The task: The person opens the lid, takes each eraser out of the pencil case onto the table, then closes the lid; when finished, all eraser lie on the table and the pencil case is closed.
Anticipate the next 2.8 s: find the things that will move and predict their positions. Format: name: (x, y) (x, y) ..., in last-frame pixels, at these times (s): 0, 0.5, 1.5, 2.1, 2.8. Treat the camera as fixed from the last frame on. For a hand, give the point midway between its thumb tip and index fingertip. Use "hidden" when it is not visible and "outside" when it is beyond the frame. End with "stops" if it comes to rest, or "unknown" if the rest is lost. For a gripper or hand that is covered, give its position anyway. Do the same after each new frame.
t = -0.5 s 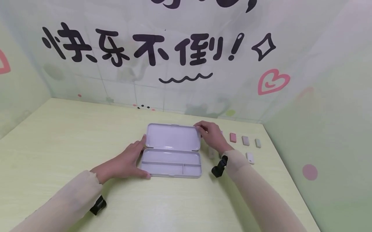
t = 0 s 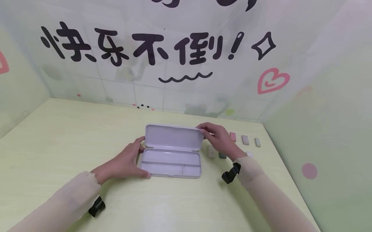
lavender pencil case with hinged lid: (173, 151) (171, 160) stops
right hand: (199, 131) (194, 148) (190, 162) stops

